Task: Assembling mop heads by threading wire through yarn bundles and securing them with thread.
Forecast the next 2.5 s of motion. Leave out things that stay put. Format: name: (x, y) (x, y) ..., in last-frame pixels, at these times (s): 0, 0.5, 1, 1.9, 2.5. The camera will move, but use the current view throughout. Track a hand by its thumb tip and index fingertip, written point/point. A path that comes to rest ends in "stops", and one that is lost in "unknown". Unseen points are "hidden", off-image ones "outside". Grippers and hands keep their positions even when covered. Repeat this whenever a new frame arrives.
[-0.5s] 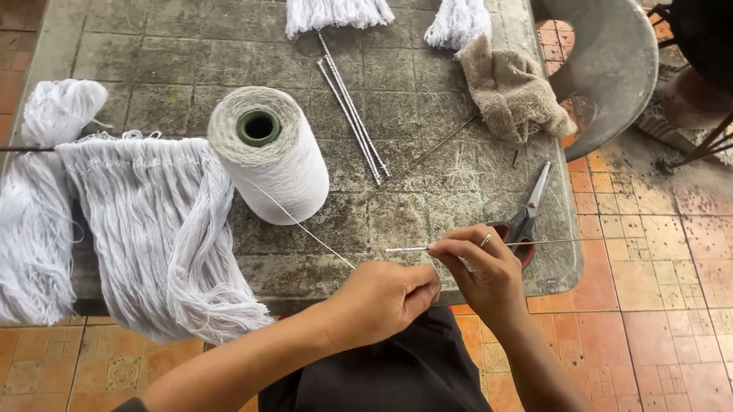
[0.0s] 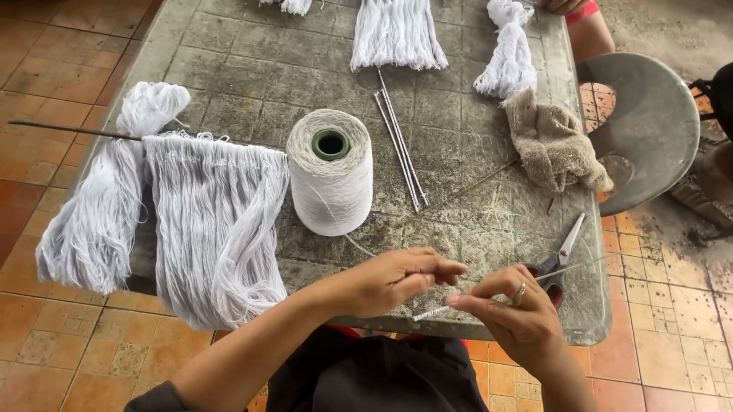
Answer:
thin wire with thread-wrapped end: (510, 287) (419, 288) (451, 236) (428, 258) (580, 252)
white thread strand: (360, 247) (343, 249) (360, 248) (353, 245) (415, 218)
left hand: (436, 281)/(465, 276) (429, 296)/(430, 300) (442, 279)/(446, 277) (432, 281)/(434, 284) (329, 209)/(331, 203)
right hand: (467, 302)/(453, 296) (447, 294)/(443, 283) (435, 289)/(436, 261) (438, 289)/(433, 274) (658, 272)/(654, 269)

